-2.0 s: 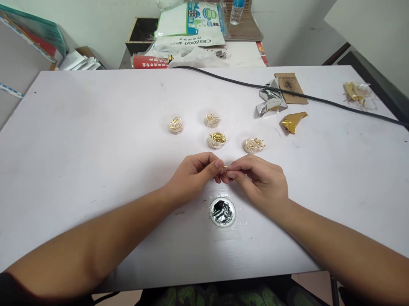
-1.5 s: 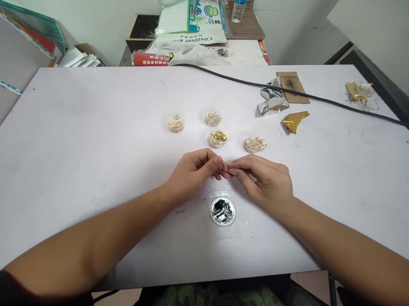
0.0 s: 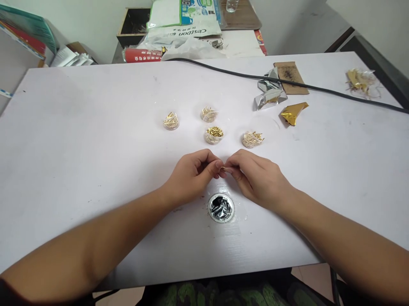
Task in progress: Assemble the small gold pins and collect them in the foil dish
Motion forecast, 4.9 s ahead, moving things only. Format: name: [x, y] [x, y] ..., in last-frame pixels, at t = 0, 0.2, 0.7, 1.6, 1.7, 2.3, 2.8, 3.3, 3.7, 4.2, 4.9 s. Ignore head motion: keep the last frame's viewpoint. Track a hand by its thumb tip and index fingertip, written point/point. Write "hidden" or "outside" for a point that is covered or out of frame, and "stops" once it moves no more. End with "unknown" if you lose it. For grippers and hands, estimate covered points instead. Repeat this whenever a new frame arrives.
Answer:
left hand: [226, 162]/[221, 172] [226, 160]/[222, 171] [225, 160]/[218, 171] [226, 164]/[213, 175] [226, 165]/[212, 176] [225, 165]/[212, 176] [221, 161]/[212, 175] [219, 161]/[213, 174] [218, 158]/[212, 172] [227, 160]/[219, 177] [232, 164]/[222, 186]
right hand: [231, 168]/[229, 174] [230, 166]/[230, 172] [229, 167]/[230, 174] [226, 169]/[226, 175] [226, 169]/[226, 174] [227, 169]/[225, 175] [226, 170]/[223, 177] [226, 169]/[221, 178] [223, 168]/[220, 175] [228, 172]/[227, 177] [229, 164]/[229, 169]

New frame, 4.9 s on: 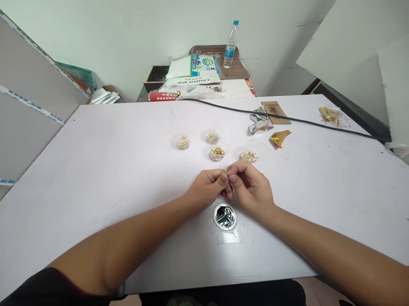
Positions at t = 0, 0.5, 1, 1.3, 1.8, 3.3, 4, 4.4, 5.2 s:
left hand: [233, 171]/[226, 192] [233, 176]/[226, 176] [232, 176]/[224, 180] [230, 172]/[222, 177] [233, 174]/[225, 182] [234, 177]/[225, 183] [234, 177]/[224, 183] [232, 176]/[223, 183] [231, 179]/[224, 183]
right hand: [230, 173]/[231, 177] [231, 178]/[228, 182] [230, 178]/[224, 180] [233, 177]/[230, 171] [234, 175]/[239, 168] [231, 178]/[241, 174] [230, 178]/[242, 174] [230, 177]/[241, 176] [232, 178]/[242, 181]

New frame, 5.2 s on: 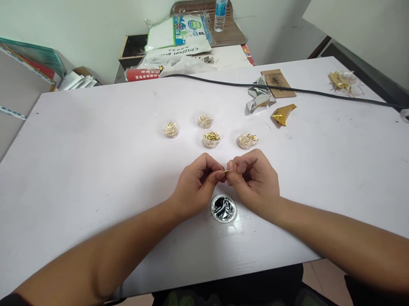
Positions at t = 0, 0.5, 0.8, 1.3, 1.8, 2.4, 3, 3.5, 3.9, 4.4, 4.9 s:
left hand: [226, 171]/[219, 176] [223, 173]/[218, 177] [222, 173]/[219, 179] [219, 175]/[222, 183] [218, 175]/[221, 185] [218, 174]/[223, 183] [219, 174]/[217, 181] [220, 172]/[216, 178] [220, 173]/[217, 180] stops
right hand: [228, 169]/[240, 172] [229, 171]/[239, 174] [228, 172]/[241, 176] [226, 173]/[240, 174] [227, 175]/[236, 177] [226, 171]/[235, 175] [224, 168]/[235, 172] [268, 142]/[283, 141] [268, 122]/[267, 123] [259, 133]/[253, 136] [266, 129]/[262, 137]

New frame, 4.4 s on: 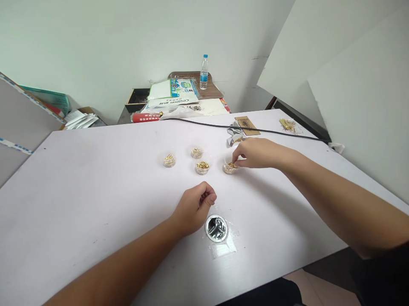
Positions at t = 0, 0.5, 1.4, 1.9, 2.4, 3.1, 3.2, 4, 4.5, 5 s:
right hand: [239, 162]/[235, 164] [243, 159]/[241, 164] [244, 167]/[239, 170] [244, 168]/[243, 172] unknown

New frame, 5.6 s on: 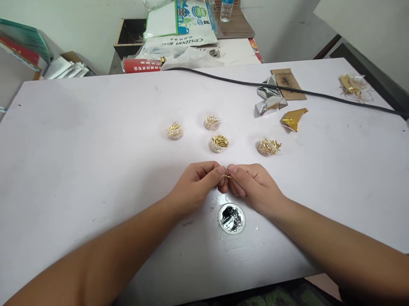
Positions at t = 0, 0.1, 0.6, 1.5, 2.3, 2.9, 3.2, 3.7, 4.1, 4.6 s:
left hand: [227, 167]/[221, 188] [228, 167]/[222, 188] [228, 168]/[221, 189] [232, 167]/[221, 184] stops

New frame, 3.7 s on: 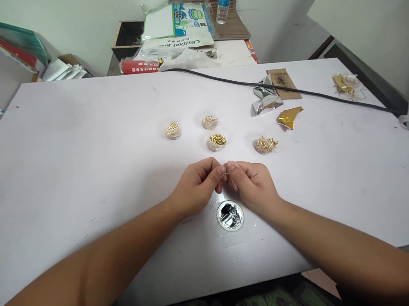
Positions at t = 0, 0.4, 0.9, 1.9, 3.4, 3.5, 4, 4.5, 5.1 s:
left hand: [231, 165]/[220, 183] [233, 167]/[220, 183] [232, 165]/[221, 182] [228, 164]/[221, 181] [230, 169]/[218, 183] [228, 170]/[217, 184] [228, 170]/[218, 184] [225, 169]/[216, 183] [224, 169]/[220, 183]
right hand: [225, 162]/[237, 189] [227, 162]/[234, 189] [227, 161]/[234, 188] [226, 159]/[235, 187] [219, 164]/[239, 188] [218, 166]/[240, 188] [220, 164]/[238, 189] [222, 163]/[233, 189] [224, 161]/[230, 189]

